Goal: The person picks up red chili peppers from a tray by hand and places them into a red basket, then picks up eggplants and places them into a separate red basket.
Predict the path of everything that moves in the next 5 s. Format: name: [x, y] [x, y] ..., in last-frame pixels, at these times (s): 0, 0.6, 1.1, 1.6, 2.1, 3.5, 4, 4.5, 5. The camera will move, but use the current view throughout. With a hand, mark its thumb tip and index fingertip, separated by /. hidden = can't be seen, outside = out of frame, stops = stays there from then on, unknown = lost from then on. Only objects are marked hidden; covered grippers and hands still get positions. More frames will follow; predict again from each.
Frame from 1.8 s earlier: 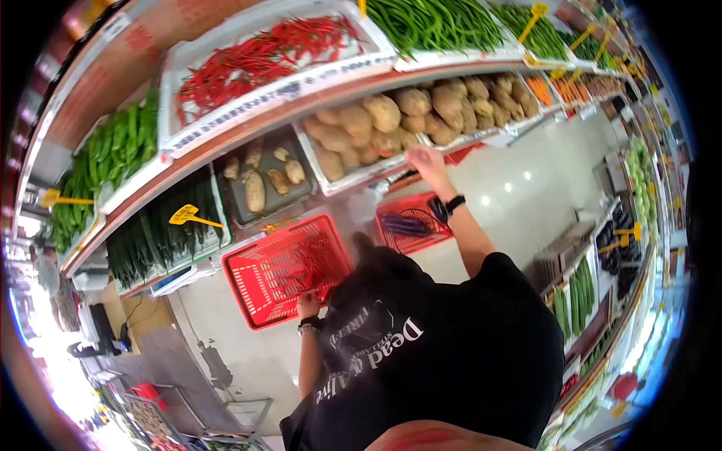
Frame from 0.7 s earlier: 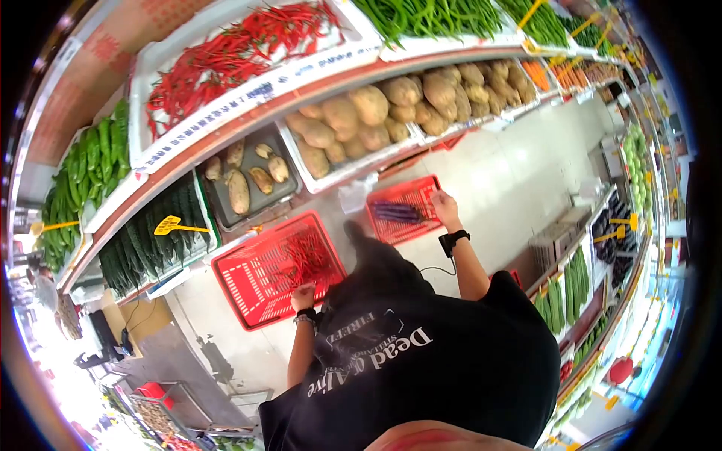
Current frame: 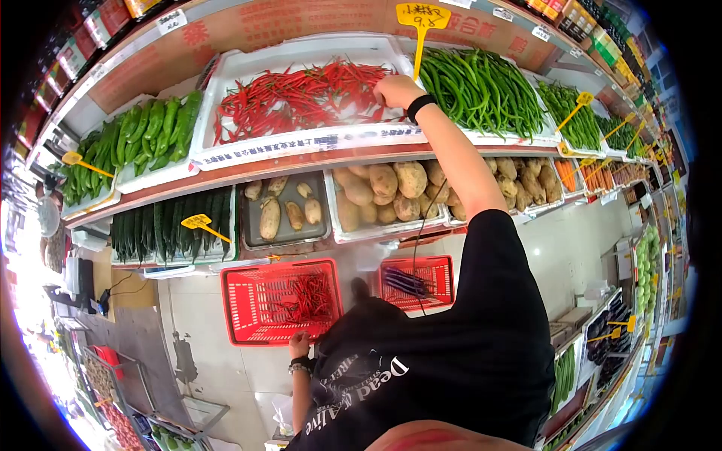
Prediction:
red chili pepper: hidden hidden hidden hidden hidden [321, 84] [279, 323] [299, 335] [328, 341]
left hand: [305, 331]/[306, 331] [302, 334]/[304, 335] [300, 337]/[303, 337] [301, 338]/[303, 337] [299, 340]/[302, 339] [295, 339]/[297, 339] [267, 326]/[280, 318] [304, 340]/[309, 336] [320, 335]/[333, 335]
right hand: [389, 102]/[384, 101] [361, 76]/[368, 73] [352, 84]/[360, 81] [332, 93]/[338, 91] [331, 101]/[336, 93] [325, 71]/[327, 68] [285, 327]/[287, 326] [296, 335]/[296, 331] [329, 345]/[325, 343]

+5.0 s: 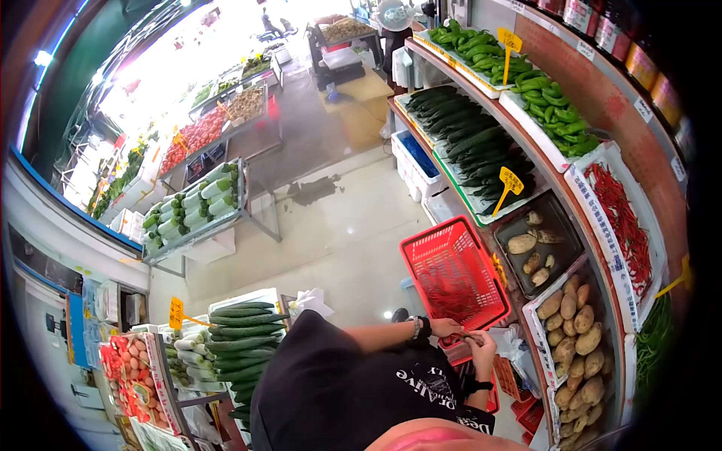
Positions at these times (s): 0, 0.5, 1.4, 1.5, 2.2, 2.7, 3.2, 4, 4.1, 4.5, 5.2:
red chili pepper: [465, 336] [445, 374] hidden hidden hidden hidden hidden hidden hidden hidden hidden
red chili pepper: hidden hidden hidden hidden hidden hidden hidden hidden hidden [646, 269] [615, 258]
left hand: [463, 327]/[461, 337] [461, 364]/[457, 369] [451, 309]/[443, 308] [454, 307]/[451, 307] [642, 261]/[643, 257] [616, 243]/[614, 238] [643, 266]/[643, 262] [630, 275]/[633, 273] [632, 275]/[634, 273] [648, 270]/[647, 266] [613, 269]/[609, 271]
right hand: [469, 339]/[471, 334] [482, 401]/[494, 392] [490, 438]/[496, 436] [504, 432]/[509, 429] [513, 417]/[515, 416] [495, 423]/[497, 423] [496, 416]/[497, 418] [494, 416]/[493, 419] [494, 417]/[494, 418] [495, 416]/[495, 417] [647, 284]/[649, 273]

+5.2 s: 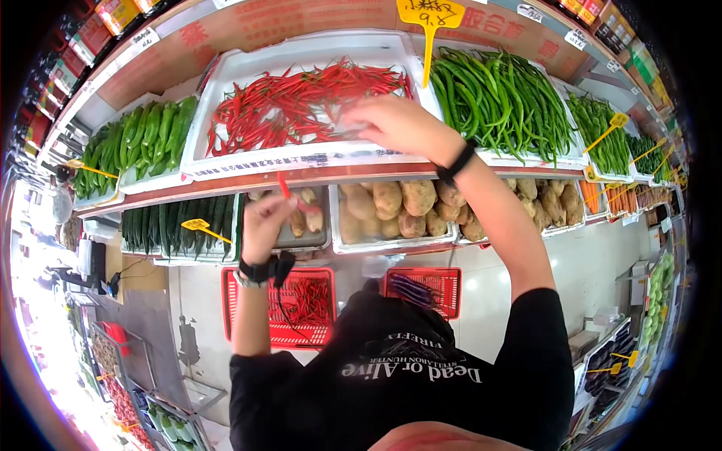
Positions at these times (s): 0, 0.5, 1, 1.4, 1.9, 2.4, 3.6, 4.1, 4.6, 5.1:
red chili pepper: [284, 187] [284, 293] hidden hidden hidden hidden hidden hidden hidden hidden
red chili pepper: hidden hidden hidden [349, 110] [293, 269] [338, 277] hidden hidden hidden hidden
left hand: [294, 202]/[298, 202] [287, 297]/[288, 297] [299, 313]/[299, 316] [298, 293]/[297, 293] [294, 282]/[268, 260] [335, 278]/[345, 270] [310, 247]/[313, 241] [336, 81]/[333, 70] [338, 84]/[324, 78] [351, 69]/[345, 73]
right hand: [363, 135]/[349, 123] [359, 129]/[346, 131] [348, 132]/[346, 126] [347, 106]/[349, 100] [311, 251]/[308, 244] [335, 277]/[337, 273] [437, 284]/[439, 279] [441, 282]/[442, 277] [451, 307]/[454, 304] [444, 303]/[445, 300]

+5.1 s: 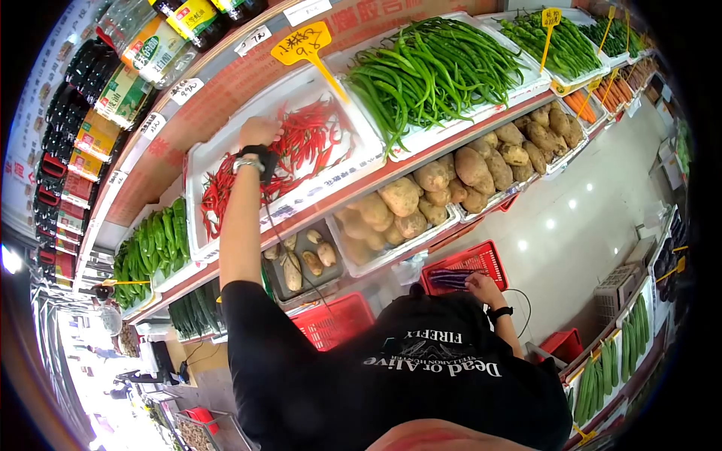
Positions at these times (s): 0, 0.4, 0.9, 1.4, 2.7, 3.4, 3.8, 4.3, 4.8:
small bunch of red chili peppers: hidden hidden hidden hidden [303, 103] [416, 310] [423, 357] [399, 362] [332, 374]
left hand: [280, 123]/[279, 127] [289, 125]/[282, 126] [287, 130]/[287, 133] [297, 130]/[297, 131] [303, 122]/[297, 115] [423, 328]/[418, 327] [432, 368]/[428, 363] [414, 377]/[411, 374] [345, 388]/[344, 385]
right hand: [468, 285]/[469, 281] [472, 289]/[474, 286] [466, 290]/[469, 287] [463, 287]/[465, 282] [468, 297]/[470, 294] [428, 308]/[418, 330] [429, 349]/[423, 355] [408, 364]/[406, 361] [339, 384]/[337, 377]

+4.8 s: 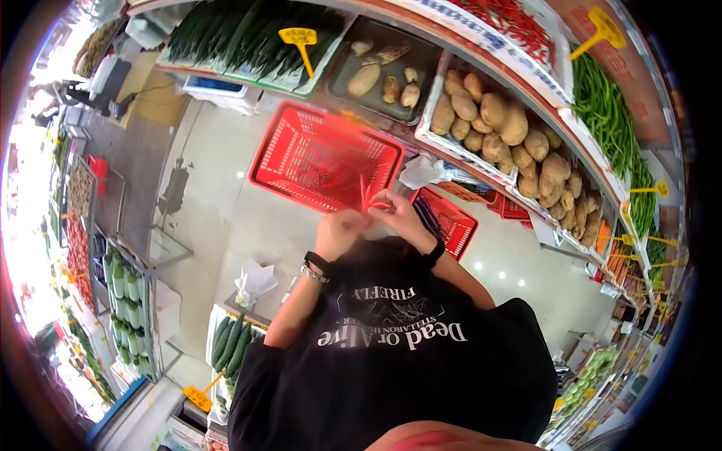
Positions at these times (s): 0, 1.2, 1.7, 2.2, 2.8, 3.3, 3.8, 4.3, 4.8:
small bunch of red chili peppers: hidden hidden hidden [513, 4] outside outside outside outside outside
left hand: [362, 221]/[360, 217] [358, 202]/[342, 193] [323, 229]/[326, 228] [324, 228]/[326, 225] [319, 226]/[320, 223] [317, 232]/[319, 228] stops
right hand: [369, 211]/[370, 202] outside [520, 5]/[523, 8] outside outside outside outside outside outside

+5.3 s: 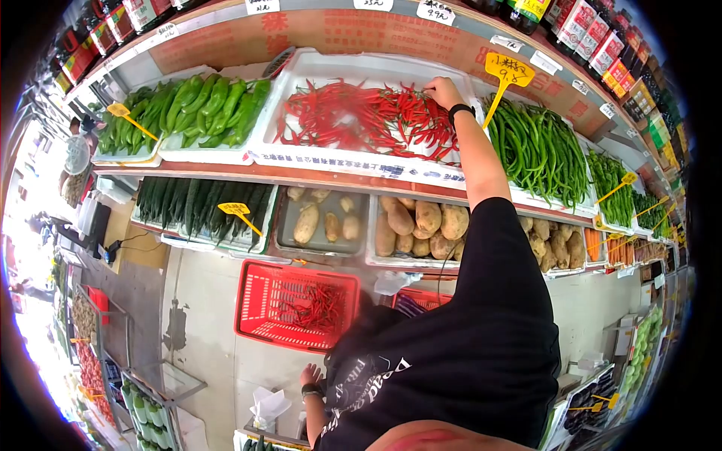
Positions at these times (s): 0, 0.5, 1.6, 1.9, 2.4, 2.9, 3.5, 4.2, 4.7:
small bunch of red chili peppers: [426, 97] [409, 94] [350, 159] [312, 306] [306, 325] [314, 317] hidden hidden hidden
left hand: [305, 365]/[308, 361] [307, 366]/[310, 361] [288, 340]/[292, 336] [305, 321]/[314, 317] [314, 324]/[322, 324] [319, 317]/[322, 320] [304, 339]/[307, 340] [300, 360]/[304, 357] [302, 357]/[306, 353]
right hand: [426, 92]/[424, 88] [409, 91]/[406, 85] [352, 121]/[344, 132] [306, 292]/[304, 300] [301, 311]/[302, 321] [323, 295]/[316, 296] [323, 83]/[314, 84] [308, 96]/[307, 88] [309, 74]/[305, 72]

